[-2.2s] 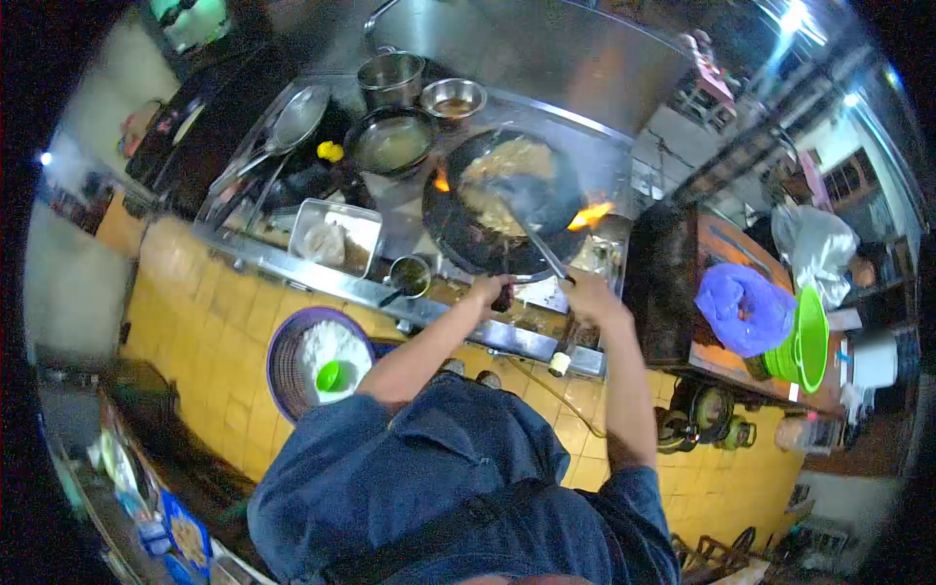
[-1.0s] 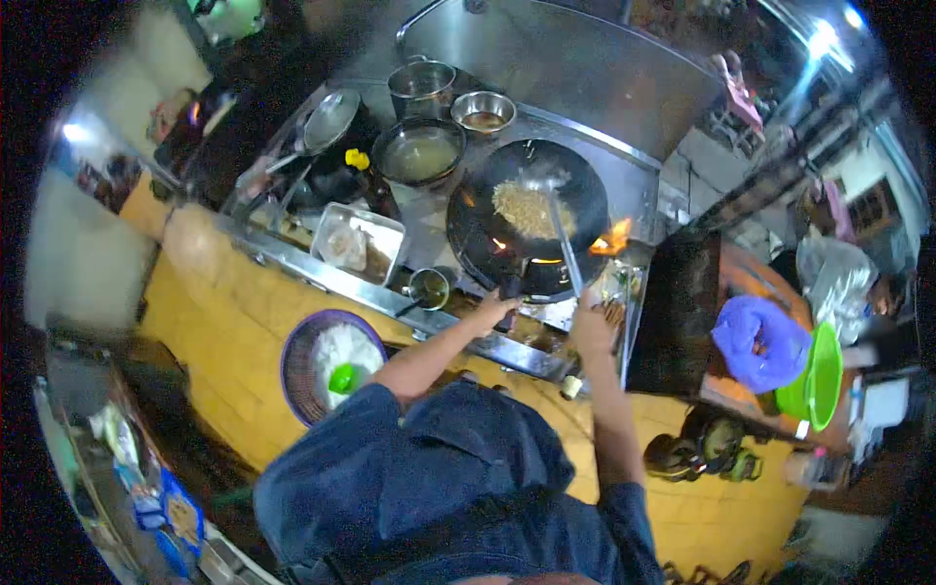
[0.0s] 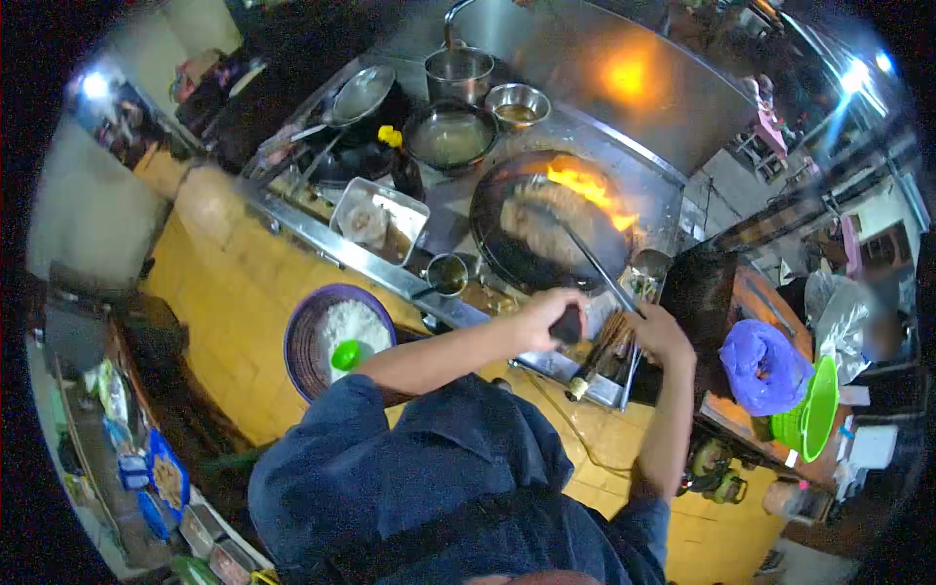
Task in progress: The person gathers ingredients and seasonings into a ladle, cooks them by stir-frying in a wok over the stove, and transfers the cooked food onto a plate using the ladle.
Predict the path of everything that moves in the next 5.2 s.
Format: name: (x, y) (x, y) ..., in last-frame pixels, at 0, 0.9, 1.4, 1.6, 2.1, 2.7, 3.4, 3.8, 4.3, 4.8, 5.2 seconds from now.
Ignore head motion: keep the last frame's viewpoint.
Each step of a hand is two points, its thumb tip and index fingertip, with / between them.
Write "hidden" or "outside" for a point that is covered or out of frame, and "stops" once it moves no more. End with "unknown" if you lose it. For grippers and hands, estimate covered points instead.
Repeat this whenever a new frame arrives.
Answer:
black wok: (550, 231) (557, 221) (571, 205) (576, 202) (575, 229) (568, 226) (562, 200) (557, 220) (559, 225) (562, 205) (564, 201)
long metal ladle: (589, 257) (623, 269) (577, 291) (578, 264) (592, 291) (610, 276) (579, 247) (577, 269) (593, 275) (590, 251) (579, 255)
left hand: (580, 295)/(577, 306) (539, 309)/(537, 314) (538, 292)/(535, 295) (540, 288)/(543, 295) (550, 298)/(544, 304) (542, 330)/(535, 338) (538, 293)/(536, 295) (549, 283)/(544, 293) (540, 324)/(535, 332) (538, 292)/(534, 290) (542, 289)/(538, 297)
right hand: (620, 308)/(621, 306) (631, 342)/(642, 324) (581, 341)/(598, 323) (572, 314)/(583, 306) (613, 353)/(614, 350) (621, 340)/(631, 326) (580, 307)/(591, 298) (621, 334)/(623, 331) (613, 344)/(627, 330) (592, 319)/(605, 296) (581, 310)/(590, 296)

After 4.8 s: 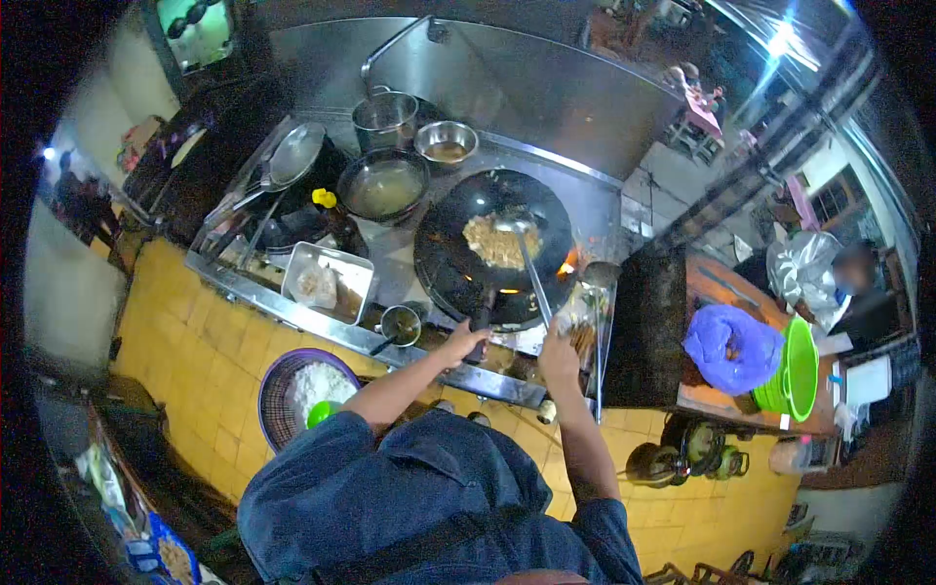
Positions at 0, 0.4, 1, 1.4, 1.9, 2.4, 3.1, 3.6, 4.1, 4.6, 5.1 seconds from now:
black wok: (500, 237) (501, 233) (497, 270) (499, 261) (505, 238) (518, 237) (544, 259) (508, 235) (492, 239) (483, 264) (487, 255)
long metal ladle: (534, 278) (523, 285) (532, 316) (553, 296) (526, 296) (523, 317) (528, 320) (521, 283) (514, 297) (523, 307) (551, 282)
left hand: (490, 328)/(486, 326) (494, 323)/(491, 332) (507, 366)/(507, 377) (491, 376)/(486, 384) (488, 329)/(484, 331) (481, 331)/(466, 318) outside (467, 337)/(458, 341) (505, 328)/(508, 340) (518, 365)/(521, 371) (492, 348)/(493, 358)
right hand: (548, 343)/(556, 319) (534, 338)/(541, 322) (564, 373)/(570, 354) (575, 370)/(587, 347) (522, 358)/(537, 339) (515, 371)/(524, 361) (527, 367)/(539, 356) (528, 349)/(539, 331) (545, 351)/(546, 326) (558, 371)/(567, 346) (566, 357)/(575, 332)

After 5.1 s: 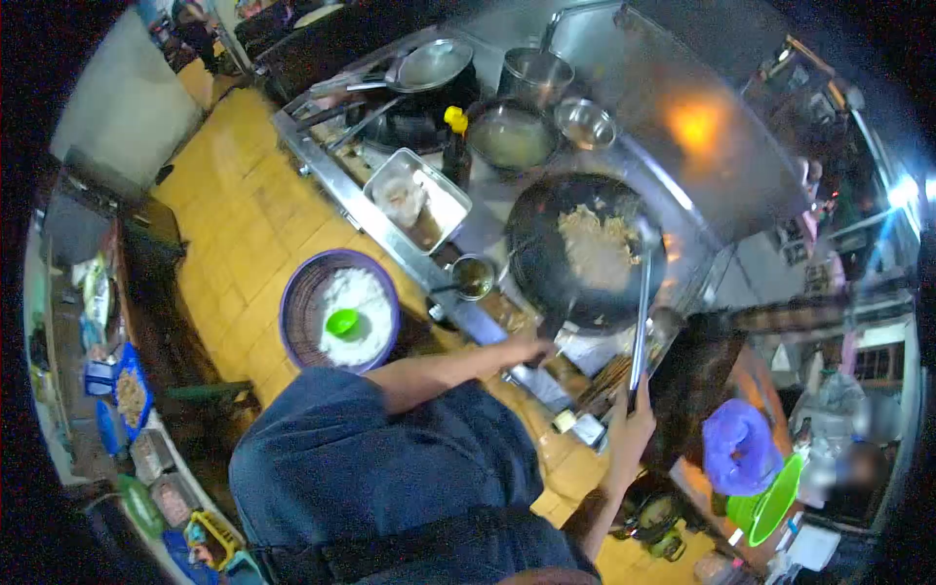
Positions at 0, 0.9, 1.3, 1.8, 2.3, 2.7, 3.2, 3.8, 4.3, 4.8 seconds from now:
black wok: (589, 254) (591, 263) (587, 259) (598, 244) (607, 236) (607, 277) (607, 268) (618, 274) (622, 277) (631, 278)
long metal ladle: (642, 314) (608, 320) (599, 329) (630, 296) (612, 305) (603, 317) (582, 332) (592, 328) (587, 318) (580, 332)
left hand: (553, 344)/(549, 354) (592, 336)/(589, 345) (568, 345)/(560, 353) (557, 329)/(552, 328) (556, 325)/(554, 325) (585, 348)/(576, 352) (553, 339)/(546, 343) (536, 372)/(526, 374) (542, 355)/(535, 358) (573, 310)/(561, 301)
right hand: (621, 389)/(640, 371) (626, 390)/(633, 376) (606, 398)/(620, 379) (611, 374)/(631, 358) (586, 358)/(597, 356) (616, 393)/(628, 377) (585, 406)/(598, 395) (585, 402)/(598, 393) (594, 388)/(571, 389) (547, 545)/(552, 539)

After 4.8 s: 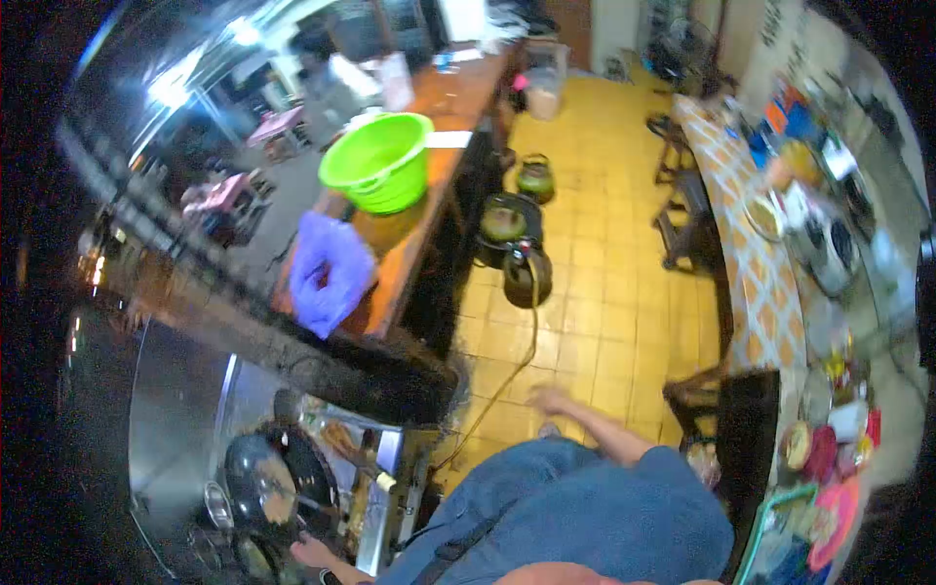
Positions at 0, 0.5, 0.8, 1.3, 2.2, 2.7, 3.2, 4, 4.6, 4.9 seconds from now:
empty white plate: hidden (839, 248) (839, 248) hidden hidden (832, 256) (780, 257) (775, 263) stops
dark wiping cloth: hidden (840, 246) (840, 246) (840, 246) (831, 253) (825, 258) (789, 273) (847, 246) hidden hidden
left hand: (299, 526)/(301, 534) (434, 177)/(428, 177) (644, 198)/(645, 197) (708, 221)/(700, 218) (841, 224)/(837, 218) (837, 216)/(830, 227) (778, 221)/(775, 235) (738, 232)/(729, 231) (584, 417)/(571, 424) (505, 537)/(500, 541)
right hand: (531, 402)/(528, 394) (726, 309)/(730, 309) (758, 316)/(766, 315) (839, 234)/(847, 237) (839, 248)/(844, 245) (832, 240)/(840, 233) (797, 256)/(801, 246) (847, 250)/(851, 256) (599, 256)/(591, 243) (441, 452)/(423, 444)

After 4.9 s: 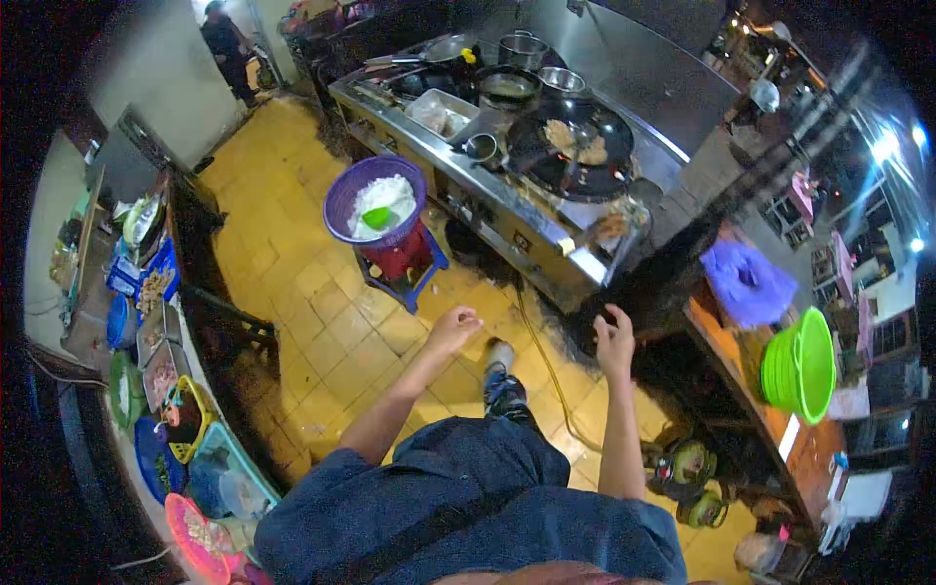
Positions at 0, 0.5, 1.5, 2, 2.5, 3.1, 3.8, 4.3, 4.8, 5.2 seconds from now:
long metal ladle: (573, 161) (591, 136) (614, 164) (573, 567) outside outside outside outside outside outside
small metal spoon: hidden hidden hidden hidden (321, 530) outside outside outside outside hidden
left hand: (480, 320)/(474, 314) (469, 205)/(464, 208) (571, 191)/(567, 193) (535, 517)/(538, 509) outside outside outside outside stops
right hand: (602, 316)/(612, 304) (587, 177)/(592, 178) (582, 218)/(592, 225) (481, 528)/(485, 540) (317, 507)/(314, 518) (283, 573)/(288, 572) (267, 578)/(270, 576) (266, 578)/(266, 578) (221, 567)/(226, 569) outside

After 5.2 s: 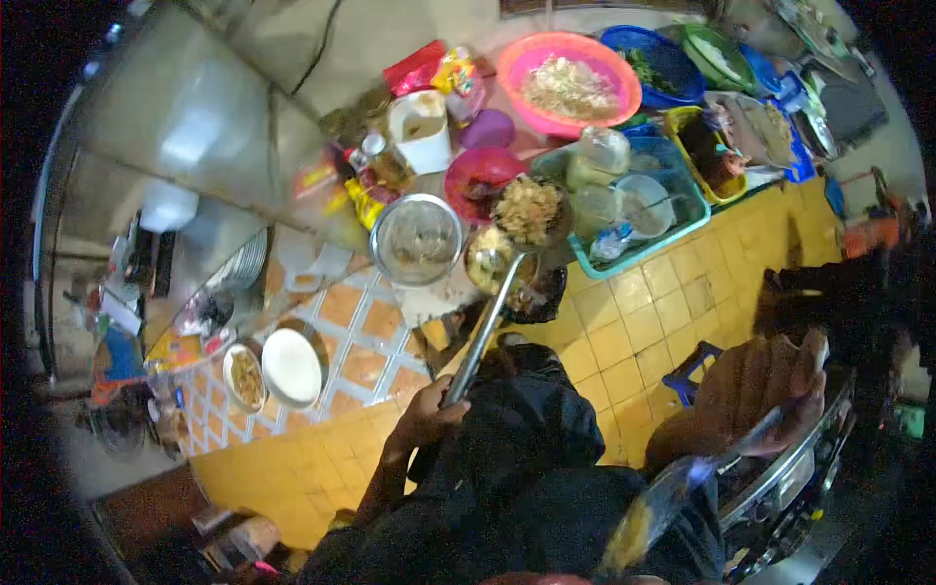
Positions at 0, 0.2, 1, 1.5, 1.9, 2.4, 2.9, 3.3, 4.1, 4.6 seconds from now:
long metal ladle: (493, 310) (476, 313) (502, 346) (748, 419) (753, 559) (729, 583) (731, 573) (722, 575) stops
small metal spoon: (702, 471) (731, 492) (517, 268) hidden hidden hidden hidden hidden hidden hidden
left hand: (469, 400)/(465, 384) (455, 390)/(451, 388) (485, 424)/(478, 419) (710, 463)/(708, 450) (752, 503)/(754, 493) (764, 513)/(761, 508) (747, 530)/(744, 525) (747, 538)/(744, 534) (750, 523)/(747, 518) (747, 536)/(745, 532)
right hand: (825, 368)/(806, 368) (817, 407)/(797, 411) (556, 279)/(568, 264) (685, 475)/(694, 457) (736, 555)/(735, 555) (718, 579)/(710, 583) (725, 570)/(717, 573) (715, 571)/(708, 573) stops

